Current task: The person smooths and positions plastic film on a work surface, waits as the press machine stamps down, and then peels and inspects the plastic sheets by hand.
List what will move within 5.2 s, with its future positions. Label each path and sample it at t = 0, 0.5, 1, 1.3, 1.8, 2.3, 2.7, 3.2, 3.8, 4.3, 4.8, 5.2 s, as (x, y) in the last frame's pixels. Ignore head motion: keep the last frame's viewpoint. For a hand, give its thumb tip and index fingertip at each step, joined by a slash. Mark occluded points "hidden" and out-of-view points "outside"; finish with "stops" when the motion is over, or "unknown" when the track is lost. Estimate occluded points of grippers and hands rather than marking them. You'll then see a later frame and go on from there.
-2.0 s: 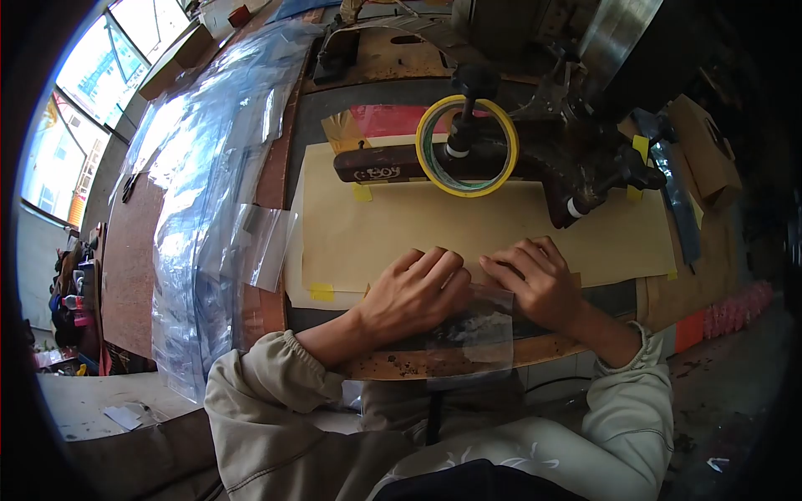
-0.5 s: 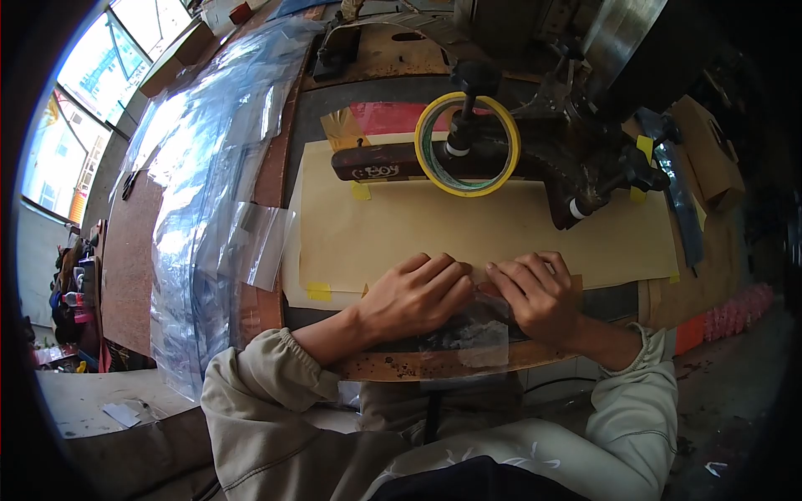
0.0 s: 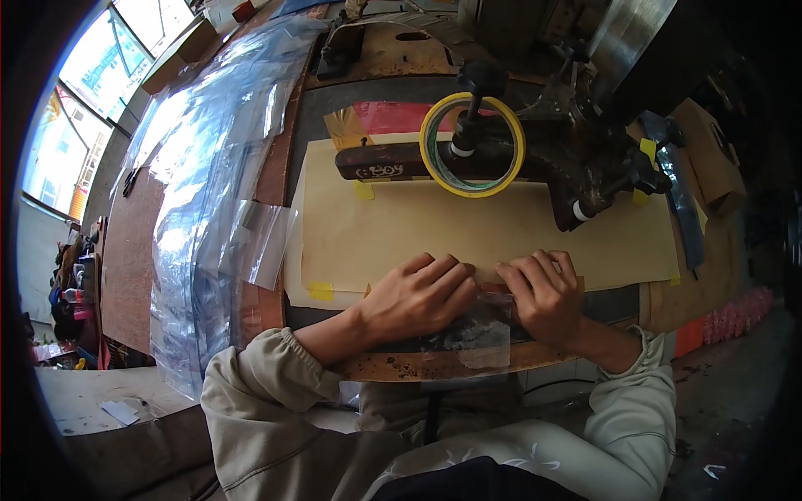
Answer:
clear plastic film sheet: (467, 334) (466, 334) (477, 344) (486, 346) (482, 327) (488, 335) (496, 338) (499, 332) (489, 340) (494, 336) (492, 338) (491, 343)
left hand: (465, 295)/(455, 289) (460, 295)/(455, 290) (459, 327)/(468, 330) (469, 330)/(483, 329) (432, 248)/(473, 280) (471, 305)/(496, 295) (474, 330)/(510, 278) (446, 250)/(479, 278) (472, 285)/(476, 302) (455, 268)/(466, 288) (448, 282)/(461, 290) (450, 302)/(466, 300)
right hand: (493, 284)/(507, 268) (493, 290)/(507, 280) (485, 299)/(490, 266) (488, 315)/(476, 293) (503, 289)/(509, 267) (508, 290)/(522, 281) (509, 266)/(521, 259) (504, 267)/(516, 260) (504, 286)/(515, 276) (510, 285)/(523, 275) (508, 288)/(520, 279) (508, 294)/(519, 286)

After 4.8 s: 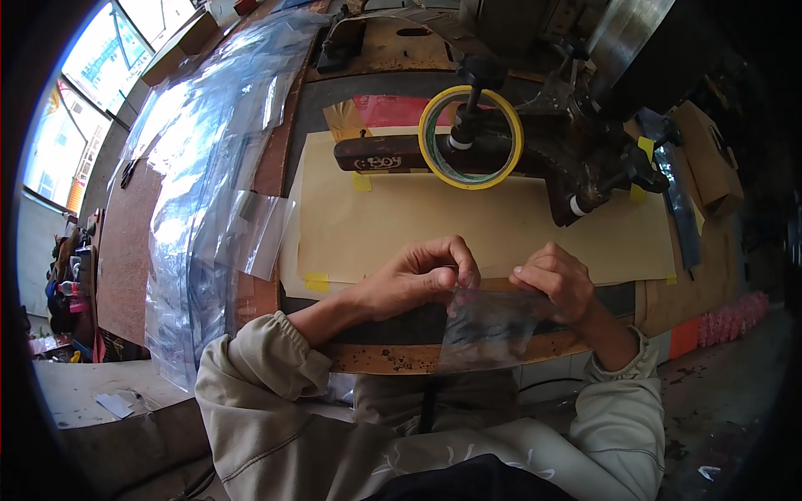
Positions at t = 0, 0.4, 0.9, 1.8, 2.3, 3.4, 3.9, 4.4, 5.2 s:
left hand: (445, 272)/(458, 281) (446, 292)/(462, 292) (447, 289)/(463, 296) (451, 316)/(468, 302) (450, 311)/(468, 301) (456, 305)/(457, 310) (446, 310)/(460, 310) (452, 308)/(458, 314) (453, 285)/(461, 304)
right hand: (505, 281)/(517, 271) (505, 287)/(516, 278) (502, 291)/(512, 281) (505, 299)/(511, 284) unknown

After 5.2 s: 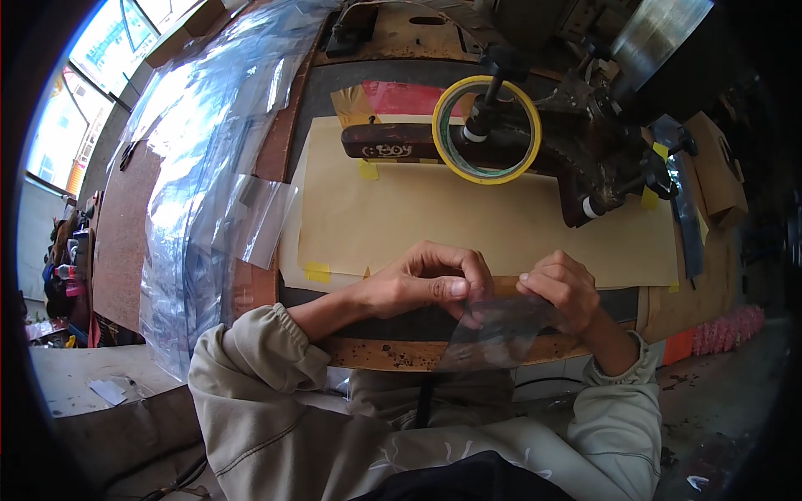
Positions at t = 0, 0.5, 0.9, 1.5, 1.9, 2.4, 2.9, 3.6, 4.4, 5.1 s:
clear plastic film sheet: (491, 334) (492, 334) (487, 329) (492, 330) (500, 323) (421, 406) (479, 412) (487, 473) (496, 458) (507, 397)
left hand: (464, 284)/(470, 303) (465, 288)/(468, 298) (460, 285)/(465, 281) (478, 274)/(478, 283) (477, 254)/(475, 264) (456, 207)/(447, 215) (456, 283)/(430, 204) (462, 361)/(483, 349) (467, 367)/(497, 366) (466, 337)/(499, 330)
right hand: (512, 289)/(524, 278) (512, 290)/(524, 280) (508, 288)/(518, 273) (493, 299)/(494, 264) (497, 283)/(503, 270) (450, 475)/(462, 444) (497, 412)/(499, 408) (483, 491)/(478, 491) outside (523, 234)/(524, 230)

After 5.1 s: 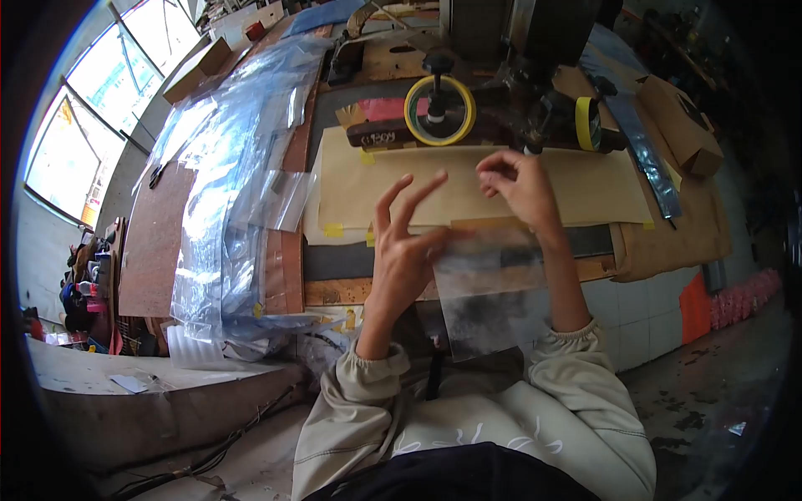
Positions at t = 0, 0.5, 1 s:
clear plastic film sheet: (489, 298) (476, 310) (470, 299)
left hand: (445, 249)/(466, 234) (436, 279)/(454, 253) (447, 281)/(469, 245)
right hand: (480, 178)/(481, 175) (461, 193)/(469, 182) (442, 213)/(464, 172)

